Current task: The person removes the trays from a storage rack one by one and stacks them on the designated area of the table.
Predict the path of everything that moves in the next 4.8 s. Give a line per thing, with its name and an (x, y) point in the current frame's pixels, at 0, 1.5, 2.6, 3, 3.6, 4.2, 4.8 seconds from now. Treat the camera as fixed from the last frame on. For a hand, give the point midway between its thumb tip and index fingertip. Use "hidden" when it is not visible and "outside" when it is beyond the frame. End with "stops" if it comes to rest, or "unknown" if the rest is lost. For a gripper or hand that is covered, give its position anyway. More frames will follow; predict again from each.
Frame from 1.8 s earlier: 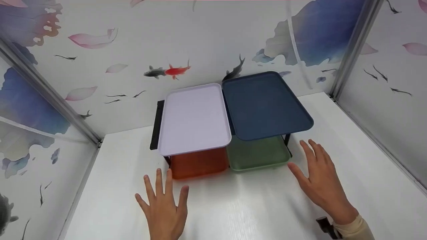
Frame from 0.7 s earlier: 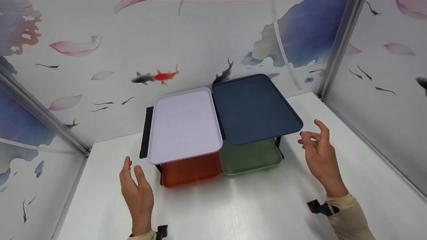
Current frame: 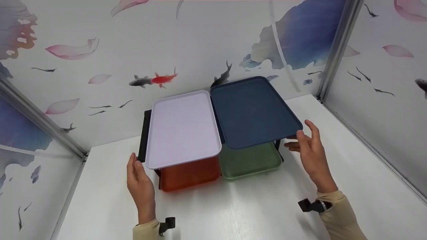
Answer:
dark blue tray: (254, 111) (255, 112) (263, 119) (264, 120) (264, 126) (265, 132) (263, 140)
left hand: (140, 158) (148, 155) stops
right hand: (304, 125) (301, 125) (316, 131) (320, 132) (325, 133) (328, 137) (328, 137)

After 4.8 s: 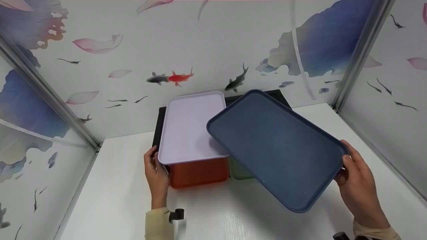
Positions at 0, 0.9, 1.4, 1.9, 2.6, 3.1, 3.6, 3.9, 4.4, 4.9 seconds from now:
dark blue tray: (276, 145) (272, 155) (271, 161) (269, 167) (269, 176) (267, 182) (266, 185) (266, 188) (264, 191) (263, 194)
right hand: (344, 147) (341, 149) (340, 150) (336, 151) (332, 152) (329, 154) (326, 154) (325, 154) (323, 155) (320, 156)

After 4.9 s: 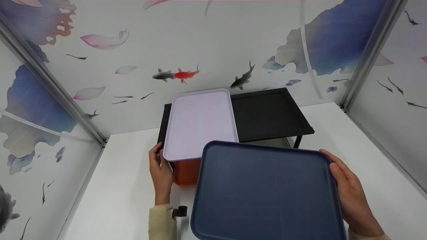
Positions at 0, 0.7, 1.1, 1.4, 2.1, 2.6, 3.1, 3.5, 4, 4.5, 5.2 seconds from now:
dark blue tray: (268, 193) (266, 198) (265, 201) (264, 205) (264, 208) (264, 210) (265, 211) (264, 211) (262, 213) (259, 214) (258, 216)
right hand: (327, 156) (322, 159) (320, 160) (318, 161) (316, 165) (315, 168) (315, 168) (313, 169) (309, 170) (307, 172) (304, 174)

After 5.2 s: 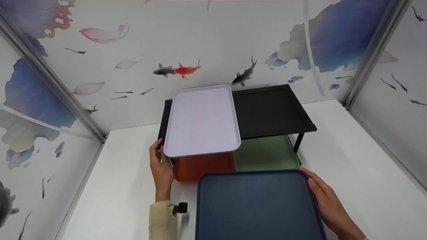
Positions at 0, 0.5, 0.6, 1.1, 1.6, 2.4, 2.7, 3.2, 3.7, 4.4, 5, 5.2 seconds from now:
right hand: (305, 172) (303, 173) (302, 174) (300, 175) (298, 177) (296, 178) (295, 179) (296, 179) (298, 182) (297, 185) stops

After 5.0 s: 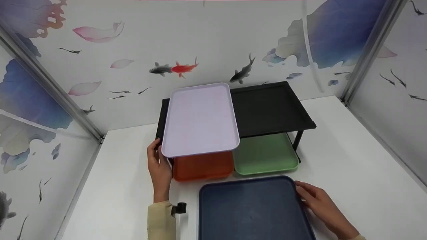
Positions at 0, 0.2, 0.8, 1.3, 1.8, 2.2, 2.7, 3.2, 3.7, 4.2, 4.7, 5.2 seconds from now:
lavender tray: (200, 119) (200, 119) (200, 119) (200, 119) (200, 119) (200, 119) (200, 119) (200, 119) (200, 119) (201, 120) (204, 121) (211, 121)
right hand: (297, 184) (297, 184) (296, 184) (295, 183) (293, 174) (283, 157) (262, 144) (246, 136) (236, 134) (236, 136) (243, 136) (251, 139)

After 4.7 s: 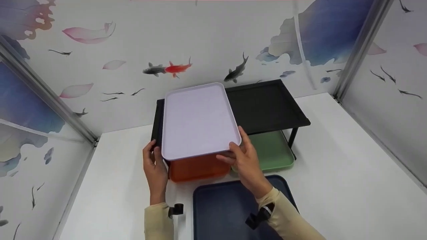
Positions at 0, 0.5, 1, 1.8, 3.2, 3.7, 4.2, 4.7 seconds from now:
lavender tray: (199, 121) (207, 121) (216, 120) (227, 122) (251, 128) (258, 133) (261, 136) (261, 139)
right hand: (238, 135) (246, 137) (255, 139) (270, 139) (304, 137) (316, 139) (321, 140) (322, 140)

